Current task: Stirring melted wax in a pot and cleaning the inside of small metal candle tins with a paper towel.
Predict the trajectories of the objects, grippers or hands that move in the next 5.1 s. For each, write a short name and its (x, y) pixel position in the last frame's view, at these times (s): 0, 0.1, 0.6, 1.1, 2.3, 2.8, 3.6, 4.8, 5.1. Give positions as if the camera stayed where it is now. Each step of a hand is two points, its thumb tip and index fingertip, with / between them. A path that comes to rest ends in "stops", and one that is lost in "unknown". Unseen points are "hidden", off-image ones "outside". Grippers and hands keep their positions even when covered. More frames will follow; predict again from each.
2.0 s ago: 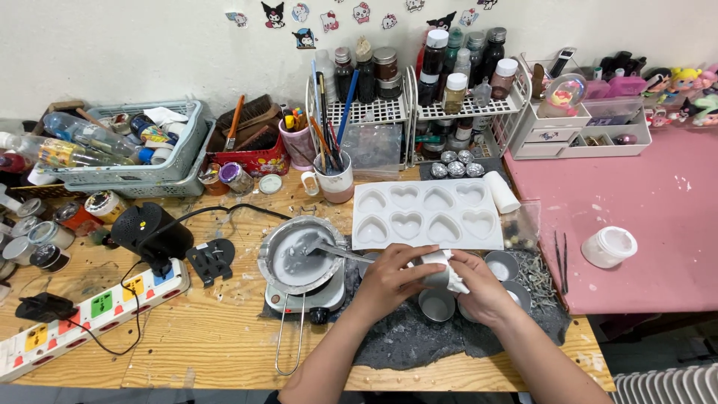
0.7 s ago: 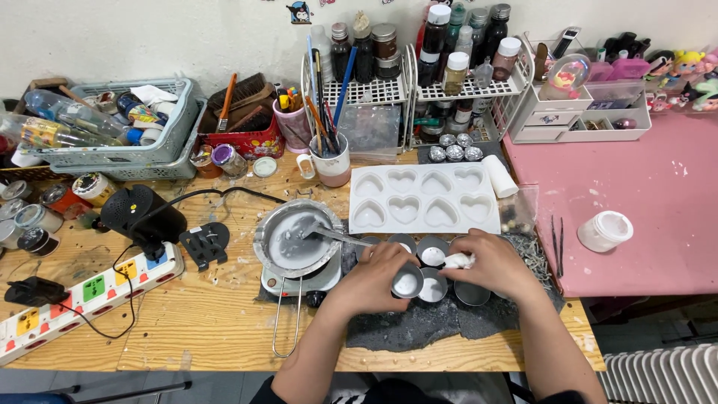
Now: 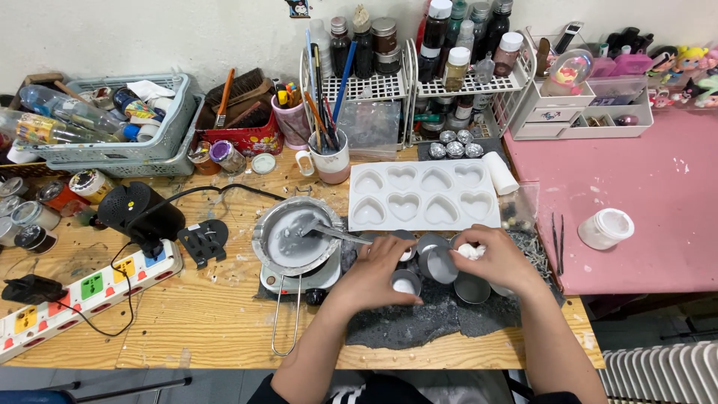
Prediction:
crumpled white paper towel: (470, 251) (469, 248) (454, 251) (420, 240) (439, 270) (445, 253) (442, 262) (444, 253) (452, 229)
small metal candle tin: (440, 265) (433, 257) (417, 255) (405, 254) (418, 259) (420, 241) (421, 245) (424, 249) (418, 251)
left hand: (417, 308)/(413, 243) (421, 302)/(416, 236) (435, 287)/(423, 229) (401, 250)/(420, 248) (427, 285)/(425, 240) (428, 276)/(418, 217) (422, 266)/(420, 225) (424, 271)/(432, 243) (422, 273)/(425, 233)
right hand: (453, 257)/(457, 249) (450, 252)/(452, 248) (435, 249)/(436, 241) (419, 271)/(415, 251) (431, 268)/(424, 260) (431, 261)/(424, 242) (443, 260)/(430, 248) (449, 243)/(436, 236) (470, 223)/(458, 210)

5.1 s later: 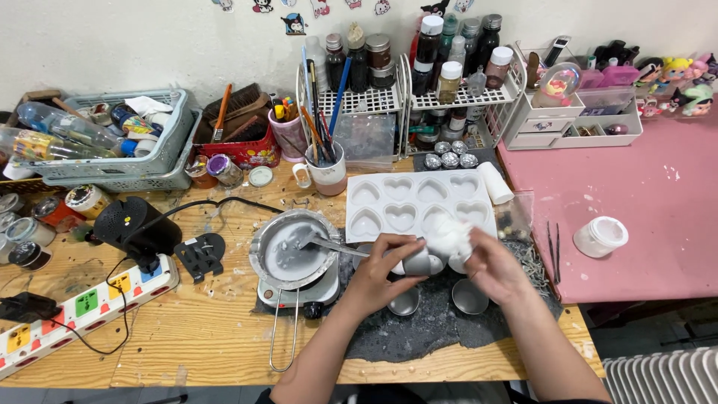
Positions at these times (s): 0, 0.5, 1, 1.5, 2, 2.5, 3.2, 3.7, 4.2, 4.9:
crumpled white paper towel: (450, 239) (485, 230) (486, 254) (479, 254) (460, 237) (410, 257) (429, 267) (415, 277) (433, 266) (422, 277)
small metal candle tin: (417, 261) (439, 302) (434, 297) stops
small metal candle tin: (461, 261) (461, 261) (461, 261) (447, 249) (415, 254) (397, 259) (407, 250) (403, 254) (416, 252) (406, 255)
left hand: (421, 284)/(423, 244) (435, 324)/(446, 286) (437, 321)/(440, 282) (427, 272)/(418, 235) (402, 255)/(418, 254) (384, 249)/(403, 270) (412, 263)/(403, 236) (398, 255)/(402, 243) (416, 276)/(411, 238) (406, 263)/(407, 237)
right hand: (467, 233)/(455, 220) (511, 220)/(497, 218) (467, 256)/(478, 251) (463, 243)/(464, 239) (474, 236)/(481, 222) (426, 282)/(401, 262) (445, 258)/(424, 257) (416, 282)/(412, 268) (429, 272)/(423, 260) (424, 281)/(416, 264)

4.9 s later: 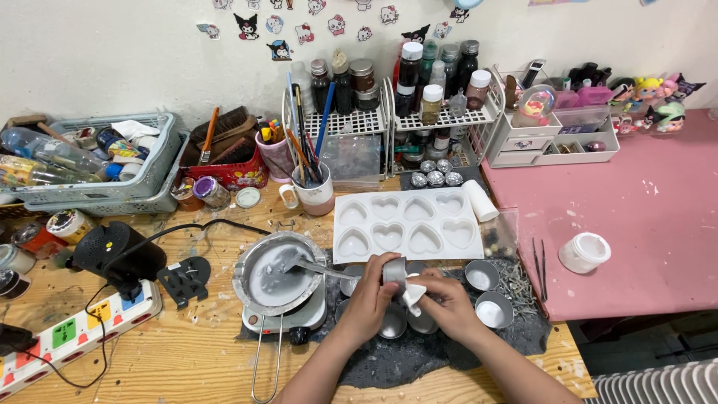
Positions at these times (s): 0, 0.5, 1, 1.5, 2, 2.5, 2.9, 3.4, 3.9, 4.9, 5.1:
crumpled white paper towel: (414, 295) (431, 276) (452, 251) (459, 274) (472, 257) (470, 257) (473, 246) (414, 274) (413, 278) (417, 292) (413, 298)
small metal candle tin: (394, 275) (409, 269) (414, 275) (431, 279) (452, 268) stops
small metal candle tin: (455, 314) (455, 314) (455, 314) (455, 314) (455, 314) (458, 314) (444, 299) (398, 273) (405, 268) (404, 283) (397, 287)
left hand: (396, 282)/(397, 255) (400, 291)/(420, 278) (406, 293)/(424, 281) (428, 306)/(418, 261) (453, 338)/(456, 313) (454, 335)/(448, 325) (445, 325)/(434, 310) (414, 293)/(397, 255) (410, 290)/(408, 256) (420, 305)/(404, 259) (398, 285)/(405, 269)
right hand: (416, 298)/(408, 282) (436, 273)/(422, 268) (478, 242)/(457, 238) (439, 274)/(438, 273) (457, 258)/(465, 253) (455, 258)/(462, 253) (490, 240)/(469, 229) (424, 288)/(417, 272) (427, 292)/(413, 273) (425, 298)/(415, 285) (421, 307)/(411, 307)

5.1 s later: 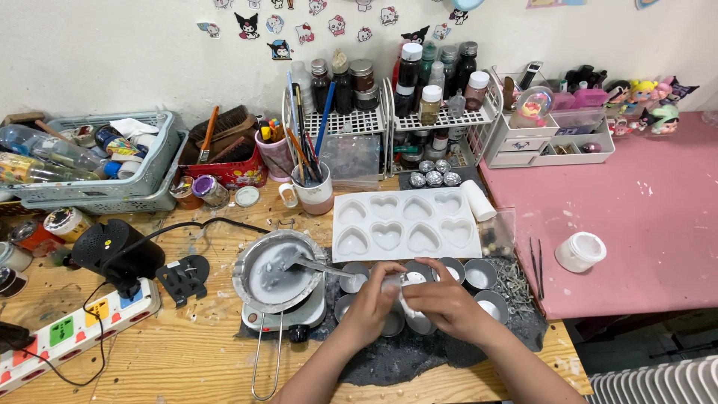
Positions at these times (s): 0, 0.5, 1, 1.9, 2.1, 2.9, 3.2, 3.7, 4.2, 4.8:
crumpled white paper towel: (408, 299) (405, 293) (425, 279) (424, 285) (424, 286) (452, 275) (471, 293) (473, 296) (496, 267) (497, 269)
small metal candle tin: (393, 287) (388, 282) (409, 281) (400, 269) (406, 272) (422, 290) (447, 297) (457, 317) stops
left hand: (393, 286)/(400, 270) (387, 274)/(395, 266) (405, 300)/(413, 266) (403, 285)/(396, 253) (407, 295)/(406, 254) (419, 317)/(416, 272) (429, 323)/(421, 275) (434, 336)/(439, 300) (444, 347)/(451, 307) (470, 327)/(458, 287)
right hand: (416, 308)/(406, 308) (413, 300)/(397, 295) (424, 277)/(409, 270) (416, 288)/(407, 279) (427, 276)/(413, 271) (436, 284)/(434, 268) (453, 290)/(456, 283) (459, 295)/(465, 282) (481, 267)/(497, 269) (480, 270)/(495, 264)

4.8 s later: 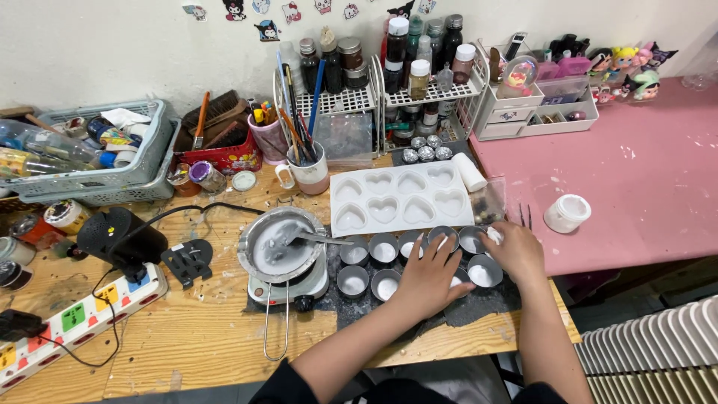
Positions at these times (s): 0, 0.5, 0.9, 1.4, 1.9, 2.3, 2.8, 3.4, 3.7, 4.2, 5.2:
crumpled white paper towel: (494, 235) (482, 249) (483, 248) (481, 246) (481, 246) (485, 242) (522, 237) (528, 244) (519, 247) (506, 244) (471, 245)
small metal candle tin: (443, 239) (443, 239) (443, 239) (443, 239) (443, 239) (443, 239) (443, 239) (462, 234) (458, 233) (449, 238) (449, 238)
small metal candle tin: (472, 239) (474, 239) (476, 236) (476, 234) (476, 233) (476, 232) (501, 218) (507, 217) (501, 226) (485, 236) (437, 220)
left hand: (471, 288)/(458, 252) (478, 274)/(457, 255) (477, 270)/(457, 255) (479, 272)/(458, 249) (486, 277)/(455, 244) (489, 282)/(457, 238) (487, 279)/(453, 245) (508, 280)/(476, 242) (500, 273)/(471, 244) (479, 272)/(445, 264) (421, 219)/(436, 207)
right hand: (477, 236)/(491, 230) (466, 254)/(475, 245) (471, 245)/(476, 244) (469, 246)/(477, 239) (467, 246)/(476, 244) (470, 238)/(476, 240) (511, 220)/(509, 221) (521, 213)/(515, 218) (501, 221)/(500, 226) (481, 237)/(484, 234) (457, 231)/(450, 225)

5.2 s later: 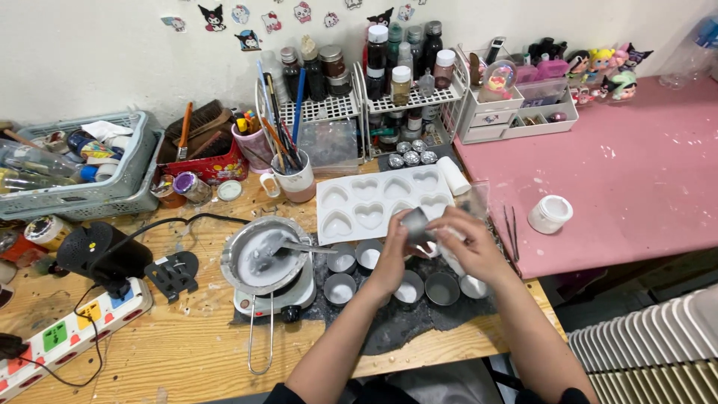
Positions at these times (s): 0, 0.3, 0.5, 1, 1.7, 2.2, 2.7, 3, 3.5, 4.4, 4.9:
crumpled white paper towel: (451, 249) (438, 213) (396, 242) hidden hidden hidden (412, 248) (397, 252) (415, 242) (446, 226) (420, 214)
small metal candle tin: (415, 226) (402, 229) (392, 234) (398, 227) (393, 240) (398, 237) (397, 226) (397, 233) (399, 234) (419, 230) (406, 225)
left hand: (401, 224)/(416, 212) (377, 216)/(407, 220) (375, 218)/(402, 224) (392, 218)/(398, 214) (383, 219)/(394, 244) (395, 221)/(395, 228) (397, 223)/(398, 208) (395, 219)/(396, 231) (395, 219)/(397, 235) (422, 251)/(419, 220) (415, 246)/(406, 207)
right hand: (437, 235)/(429, 230) (441, 225)/(456, 211) (408, 253)/(395, 235) (409, 253)/(406, 249) (404, 255)/(394, 240) (408, 255)/(404, 249) (413, 245)/(401, 229) (406, 253)/(400, 243) (406, 252)/(398, 238) (457, 218)/(444, 215) (434, 231)/(425, 221)

